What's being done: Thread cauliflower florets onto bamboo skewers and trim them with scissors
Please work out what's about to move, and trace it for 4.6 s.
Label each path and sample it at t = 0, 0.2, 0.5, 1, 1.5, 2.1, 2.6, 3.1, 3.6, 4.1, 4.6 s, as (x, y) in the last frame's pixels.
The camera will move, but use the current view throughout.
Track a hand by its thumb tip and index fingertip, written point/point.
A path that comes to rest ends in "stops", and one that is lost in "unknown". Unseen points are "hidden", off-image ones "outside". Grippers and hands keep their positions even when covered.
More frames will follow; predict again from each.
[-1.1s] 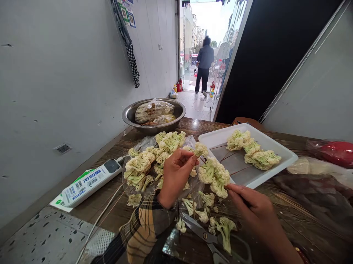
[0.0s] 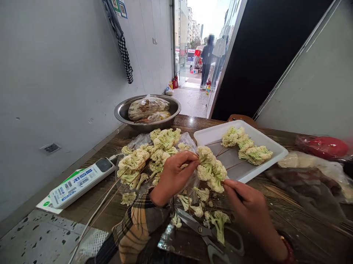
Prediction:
bamboo skewer of cauliflower florets: (211, 169) (210, 166) (206, 166) (207, 166) (207, 166) (220, 159) (224, 158) (254, 147) (248, 143) (244, 145) (247, 148)
left hand: (200, 163)/(201, 163) (194, 153)/(198, 154) (199, 155)/(203, 155) (200, 157)/(202, 156) (203, 159)/(204, 156) (186, 147)/(196, 151) (188, 148)/(197, 153) (184, 145)/(190, 148) (182, 145)/(188, 148) (182, 147)/(188, 149) (186, 150)/(191, 153)
right hand: (226, 187)/(219, 185) (225, 184)/(218, 182) (221, 188)/(212, 182) (222, 186)/(213, 181) (222, 187)/(214, 182) (230, 181)/(222, 185) (232, 180)/(226, 185) (260, 160)/(251, 163) (251, 134)/(251, 133) (240, 137)/(242, 136) (245, 137)/(244, 131)

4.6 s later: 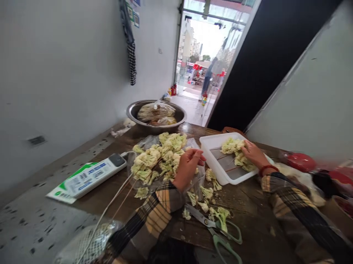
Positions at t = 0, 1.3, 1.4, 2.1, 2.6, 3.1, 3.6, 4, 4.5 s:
bamboo skewer of cauliflower florets: (242, 156) (249, 161) stops
green-handled scissors: (212, 226) (215, 228) (213, 226) (233, 221) (241, 216) (237, 215) (238, 212) (238, 213) (244, 223)
bamboo skewer with bushy cauliflower cluster: hidden hidden hidden hidden (194, 171) (194, 171) (194, 165) (202, 168) (209, 195)
left hand: (201, 151)/(203, 154) (188, 189)/(189, 182) (187, 197)/(187, 189) (186, 211)/(186, 205) (185, 199)/(184, 193) (194, 180)/(193, 181) (193, 175)/(194, 179) (193, 176)/(188, 185) (199, 208)/(196, 214)
right hand: (241, 146)/(240, 141) (230, 248)/(226, 230) (230, 247)/(225, 229) (248, 236)/(245, 226) (255, 233)/(251, 221) (254, 224)/(249, 217) (252, 224)/(246, 215) (252, 224)/(246, 216) (252, 230)/(244, 217)

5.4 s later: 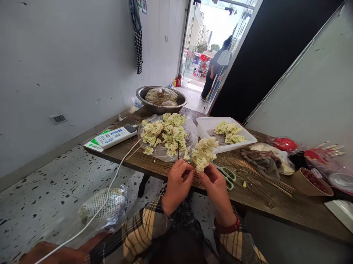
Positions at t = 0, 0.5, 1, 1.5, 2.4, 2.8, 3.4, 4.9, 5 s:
bamboo skewer with bushy cauliflower cluster: (204, 153) (203, 152) (200, 147) (199, 142) (199, 147) (196, 147) (195, 148) (182, 142) (182, 142)
left hand: (192, 169)/(193, 176) (195, 169)/(195, 173) (193, 161)/(193, 167) (191, 153)/(190, 159) (188, 159)/(183, 168) (183, 155)/(178, 163) (183, 154)/(179, 161) (207, 155)/(204, 155) (204, 154)/(201, 155)
right hand: (198, 172)/(198, 164) (203, 168)/(199, 163) (204, 167)/(200, 157) (216, 141)/(212, 137) (206, 137)/(202, 139) (212, 136)/(203, 138) (207, 146)/(202, 137) (215, 150)/(210, 149) (220, 157)/(215, 156)

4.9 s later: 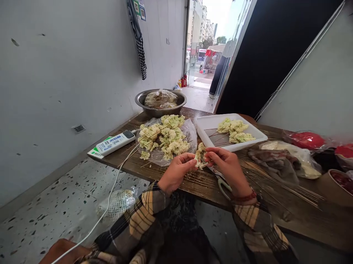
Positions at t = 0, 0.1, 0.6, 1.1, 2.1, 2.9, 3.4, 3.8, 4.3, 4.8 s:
green-handled scissors: (221, 180) (221, 180) (221, 178) (238, 184) (217, 186) (226, 182) (233, 183) (232, 182) (233, 184) (227, 181)
small stemmed cauliflower floret: (200, 161) (197, 161) (195, 163) (196, 168) (202, 170) (200, 166) (201, 172) stops
left hand: (199, 161)/(198, 160) (196, 160)/(195, 160) (191, 166)/(190, 163) (193, 169)/(193, 170) (205, 170)/(203, 173) (202, 168)/(197, 167) (200, 155)/(197, 156) (199, 153)/(201, 149) (193, 155)/(197, 151) (167, 157)/(168, 157)
right hand: (210, 154)/(206, 153) (217, 162)/(213, 160) (227, 185)/(223, 175) (243, 202)/(241, 182) (217, 197)/(214, 179) (226, 192)/(226, 177) (231, 190)/(232, 177) (231, 190)/(232, 178) (231, 191)/(233, 179) (229, 191)/(229, 176)

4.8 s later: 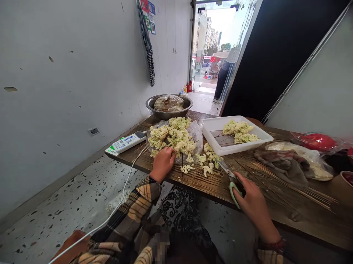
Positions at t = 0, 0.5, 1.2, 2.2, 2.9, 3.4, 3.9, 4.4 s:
green-handled scissors: (232, 177) (230, 178) (218, 177) stops
bamboo skewer with bushy cauliflower cluster: (183, 144) (182, 138) (197, 153) (188, 157) (191, 159) (192, 154) (187, 151) (194, 139)
left hand: (175, 154)/(175, 155) (176, 151)/(176, 155) (190, 165)/(190, 169) (189, 162)/(193, 163) (193, 168)/(190, 168) (194, 162)/(193, 164) (192, 156)/(191, 161) (186, 157)/(182, 163)
right hand: (234, 187)/(234, 173) (235, 185)/(233, 175) (203, 168)/(207, 154) (201, 165)/(201, 156) (198, 161)/(201, 158) (202, 151)/(203, 151) (195, 151)/(198, 152) (201, 138)/(204, 143)

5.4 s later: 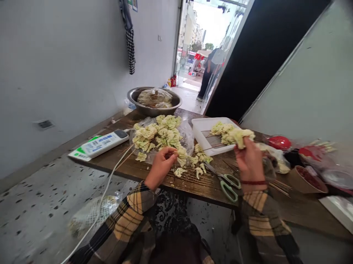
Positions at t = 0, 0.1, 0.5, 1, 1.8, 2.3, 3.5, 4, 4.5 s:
bamboo skewer with bushy cauliflower cluster: (241, 136) (234, 140) (210, 151) (192, 152) (190, 154) (192, 152) (238, 137) (233, 152) (199, 159)
left hand: (179, 153)/(178, 154) (181, 152)/(180, 150) (184, 150)/(185, 148) (197, 157)/(194, 152) (191, 159)/(190, 153) (193, 158)/(190, 153) (199, 160)/(198, 161) (195, 149)/(196, 144) (201, 159)/(200, 155)
right hand: (247, 135)/(247, 137) (239, 140)/(238, 142) (215, 151)/(214, 151) (196, 156)/(194, 155) (193, 156)/(191, 154) (195, 152)/(192, 153) (247, 135)/(244, 137) (235, 154)/(230, 154) (212, 159)/(208, 152)

